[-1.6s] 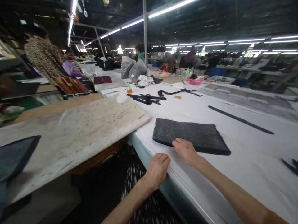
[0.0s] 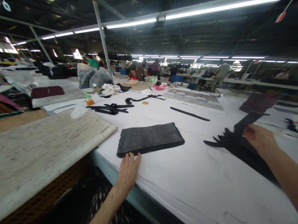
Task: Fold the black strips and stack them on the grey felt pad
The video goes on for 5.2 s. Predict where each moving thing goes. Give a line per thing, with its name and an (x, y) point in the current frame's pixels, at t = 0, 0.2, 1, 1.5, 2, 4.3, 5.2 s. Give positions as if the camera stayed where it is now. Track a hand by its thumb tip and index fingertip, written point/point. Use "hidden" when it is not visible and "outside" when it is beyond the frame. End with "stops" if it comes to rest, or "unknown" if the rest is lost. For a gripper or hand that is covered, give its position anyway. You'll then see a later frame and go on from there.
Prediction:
black fabric strip: (242, 124) (229, 131) (172, 162) (172, 166) (171, 166) (160, 173) (161, 169)
left hand: (131, 162)/(138, 154) (132, 163)/(140, 154) (139, 177)/(143, 168) (133, 175)/(140, 168) (131, 175)/(135, 177) (119, 182)/(123, 186) (127, 180)/(127, 187)

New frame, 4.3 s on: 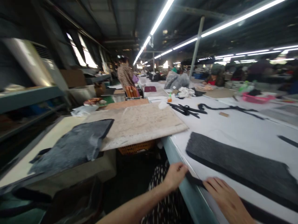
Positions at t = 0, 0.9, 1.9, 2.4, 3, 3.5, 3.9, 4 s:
black fabric strip: (242, 204) (246, 202) (214, 196) (193, 190) (203, 191) (199, 191) (189, 188) (191, 189)
left hand: (187, 168)/(188, 175) (195, 174)/(192, 179) (174, 175)/(172, 180) (161, 175)/(159, 177) (200, 187)/(195, 192) (193, 185)/(189, 190) (181, 182)/(177, 189) (181, 183)/(177, 190)
right hand: (214, 188)/(203, 186) (206, 183)/(204, 184) (243, 208)/(228, 199) (210, 194)/(206, 194) (219, 195)/(215, 194) (228, 201)/(219, 197) (219, 198)/(213, 195) (228, 201)/(219, 197)

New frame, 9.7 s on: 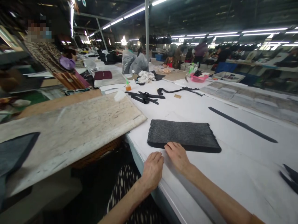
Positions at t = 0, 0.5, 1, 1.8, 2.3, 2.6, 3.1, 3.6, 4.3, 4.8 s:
black fabric strip: (186, 148) (184, 149) (183, 149) (190, 146) (263, 146) outside (230, 165) (197, 165) (189, 168) (189, 166)
left hand: (161, 160)/(164, 161) (159, 156)/(164, 153) (157, 151)/(161, 149) (154, 150)/(161, 144) (160, 149)/(168, 143) (158, 149)/(165, 143) (172, 149)/(172, 156) (156, 162)/(161, 159) (153, 160)/(156, 163) (154, 165)/(155, 167)
right hand: (169, 150)/(167, 150) (164, 142)/(162, 146) (163, 141)/(161, 144) (174, 134)/(172, 136) (289, 148)/(295, 148) outside (195, 156)/(191, 157) (179, 169)/(173, 168) (167, 162)/(164, 164) (167, 166)/(164, 165)

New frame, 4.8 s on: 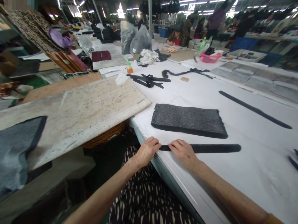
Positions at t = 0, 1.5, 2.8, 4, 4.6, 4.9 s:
black fabric strip: (199, 149) (188, 149) (158, 154) (152, 156) (158, 155) (151, 158)
left hand: (159, 147)/(160, 149) (151, 145)/(149, 151) (131, 154)/(128, 159) (144, 153)/(146, 153) (153, 154)/(153, 158) (145, 157)/(145, 162)
right hand: (172, 148)/(169, 147) (162, 150)/(155, 147) (167, 152)/(162, 151) (161, 153)/(158, 153) (175, 152)/(169, 150) (164, 156)/(162, 156)

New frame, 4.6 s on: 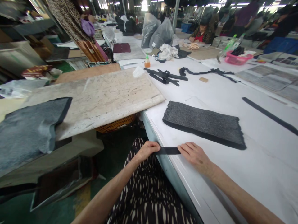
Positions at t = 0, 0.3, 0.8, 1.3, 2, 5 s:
black fabric strip: (165, 151) (158, 152) (155, 153) (168, 158) (183, 168) hidden
left hand: (161, 149)/(160, 152) (153, 150)/(152, 154) (149, 151)/(147, 156) (167, 157)/(166, 165) (174, 166)/(173, 173) unknown
right hand: (184, 151)/(178, 148) (172, 152)/(169, 152) (192, 152)/(183, 149) (171, 156)/(171, 159) (228, 165)/(219, 161) (282, 171)/(275, 175)

